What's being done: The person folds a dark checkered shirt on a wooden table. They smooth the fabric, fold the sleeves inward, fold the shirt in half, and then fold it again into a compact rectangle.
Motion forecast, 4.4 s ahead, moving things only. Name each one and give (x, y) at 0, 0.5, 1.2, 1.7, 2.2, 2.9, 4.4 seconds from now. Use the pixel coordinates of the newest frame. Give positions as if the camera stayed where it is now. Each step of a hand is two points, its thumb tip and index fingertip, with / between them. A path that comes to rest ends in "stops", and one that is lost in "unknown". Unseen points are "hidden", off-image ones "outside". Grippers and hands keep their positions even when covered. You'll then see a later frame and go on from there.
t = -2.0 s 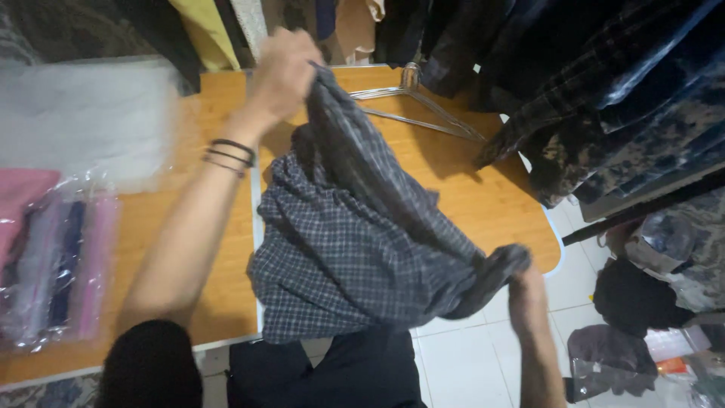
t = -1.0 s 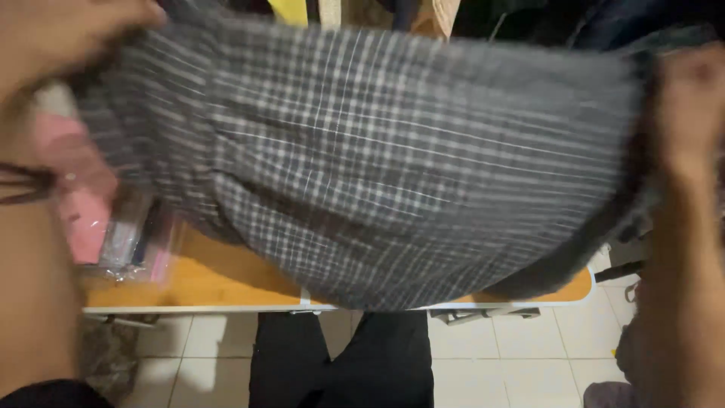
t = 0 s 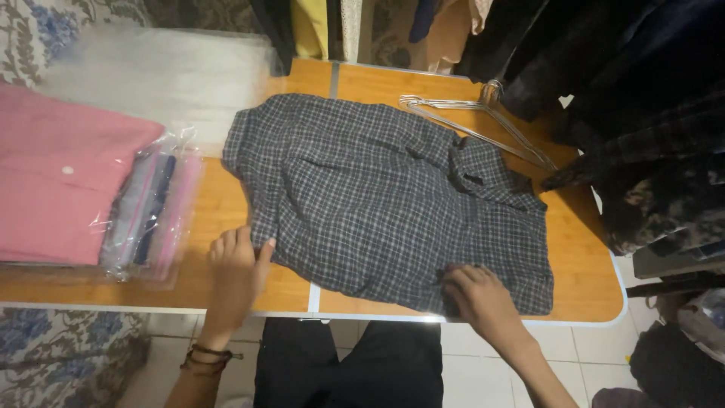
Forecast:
dark checkered shirt: (385, 204) (375, 174) (386, 177) (370, 204) (373, 213) (379, 221) (370, 215)
left hand: (271, 239)/(249, 225) (290, 152)/(272, 127) (328, 183)/(329, 173) (208, 327)/(217, 287) (206, 345)/(216, 327) (203, 350)/(218, 341) (198, 336)/(183, 321)
right hand: (446, 291)/(448, 276) (510, 162)/(514, 160) (499, 212)/(500, 184) (560, 239)/(555, 224) (536, 283)/(528, 268) (551, 308)/(545, 300) (566, 266)/(559, 252)

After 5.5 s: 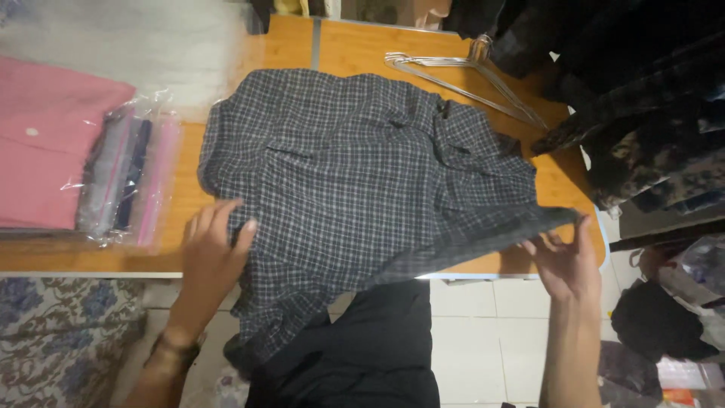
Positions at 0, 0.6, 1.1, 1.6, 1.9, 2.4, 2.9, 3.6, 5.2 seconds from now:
dark checkered shirt: (362, 187) (372, 183) (369, 192) (367, 187) (369, 180) (376, 205) (379, 206) (374, 199) (368, 197)
left hand: (254, 226)/(241, 205) (260, 168)/(242, 156) (253, 163)/(237, 160) (330, 81)/(317, 46) (327, 79)/(325, 64) (301, 187)/(300, 171) (359, 113)/(343, 109) (322, 66)/(319, 72) outside
right hand: (585, 220)/(567, 211) (561, 197)/(577, 191) (540, 213)/(568, 209) (471, 114)/(487, 109) (526, 62)/(526, 56) (516, 163)/(511, 158) (454, 168)/(466, 152) (454, 171)/(463, 158) (458, 208)/(464, 176)

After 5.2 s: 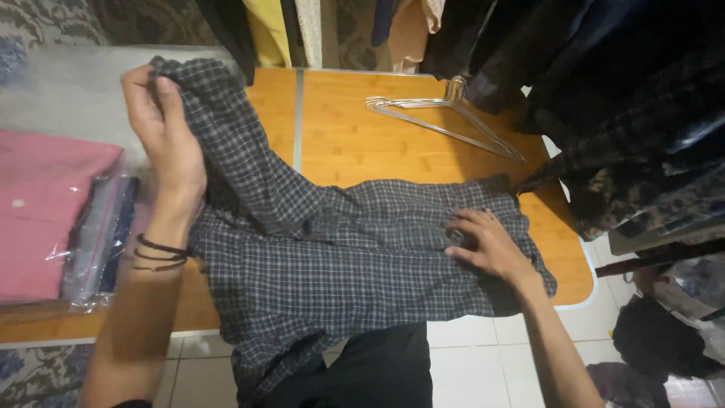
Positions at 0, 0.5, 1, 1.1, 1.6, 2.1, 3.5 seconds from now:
dark checkered shirt: (351, 255) (356, 227) (353, 221) (354, 220) (355, 217) (363, 225) (356, 219)
right hand: (446, 256)/(450, 223) (491, 121)/(494, 109) (454, 109)/(457, 103) (455, 117)/(452, 102) (479, 146)/(482, 145) (518, 110)/(528, 105) (418, 267)/(433, 225)

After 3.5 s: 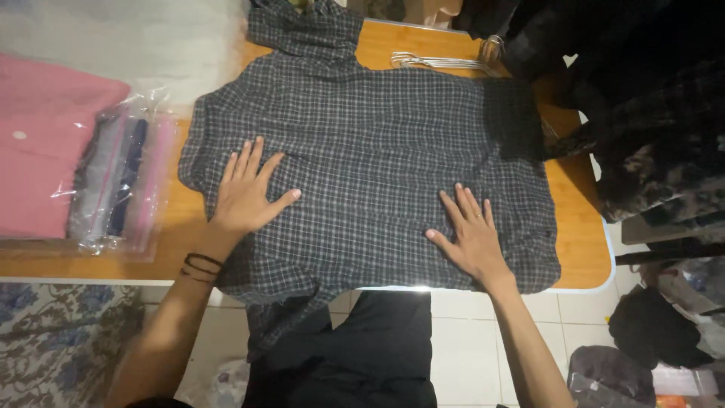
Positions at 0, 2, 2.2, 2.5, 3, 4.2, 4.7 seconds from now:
dark checkered shirt: (368, 181) (361, 179) (357, 174) (375, 162) (386, 173) (371, 165) (368, 172)
right hand: (428, 234)/(446, 193) (493, 66)/(504, 64) (485, 72)/(496, 59) (442, 174)/(461, 145) (482, 213)/(512, 188) (540, 283)/(570, 275) (470, 252)/(494, 227)

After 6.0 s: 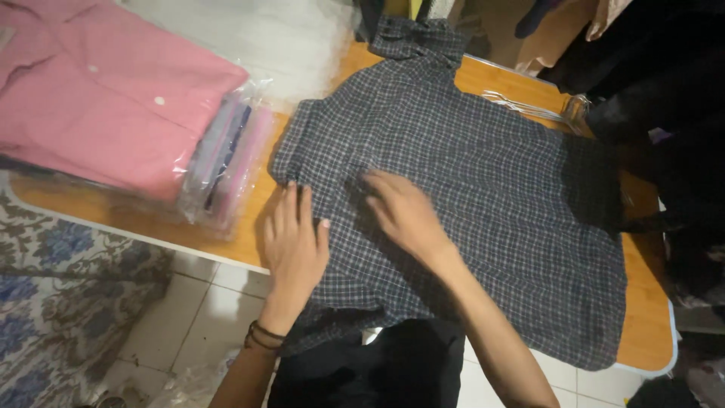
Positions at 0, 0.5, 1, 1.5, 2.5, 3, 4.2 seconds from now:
left hand: (326, 224)/(305, 198) (332, 229)/(298, 197) (334, 232)/(302, 198) (376, 217)/(366, 180) (400, 178)/(385, 164) (394, 162)/(393, 139) (293, 311)/(290, 316)
right hand: (373, 202)/(373, 176) (316, 163)/(316, 128) (344, 146)/(358, 121) (417, 227)/(440, 195) (515, 219)/(541, 197) (540, 218)/(555, 202) (585, 386)/(591, 368)

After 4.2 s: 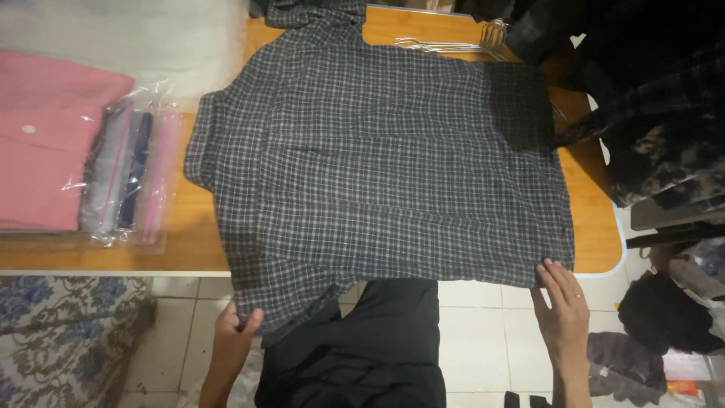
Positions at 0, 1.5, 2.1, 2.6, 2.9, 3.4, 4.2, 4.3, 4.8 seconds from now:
dark checkered shirt: (385, 164) (377, 165) (371, 157) (374, 134) (376, 132) (374, 138) (374, 134) (374, 134) (373, 128)
left hand: (257, 300)/(257, 306) (236, 356)/(225, 355) (115, 318)/(107, 272) (167, 31)/outside (232, 84)/(237, 30) (251, 196)/(227, 180) (244, 194)/(222, 176) (240, 194)/(224, 185) (231, 191)/(219, 180)
right hand: (540, 285)/(541, 268) (550, 271)/(545, 257) (571, 241)/(569, 228) (559, 187)/(553, 185) (542, 185)/(540, 181) (554, 201)/(552, 197) (531, 215)/(552, 211) (530, 217)/(545, 215) (549, 193)/(557, 190)

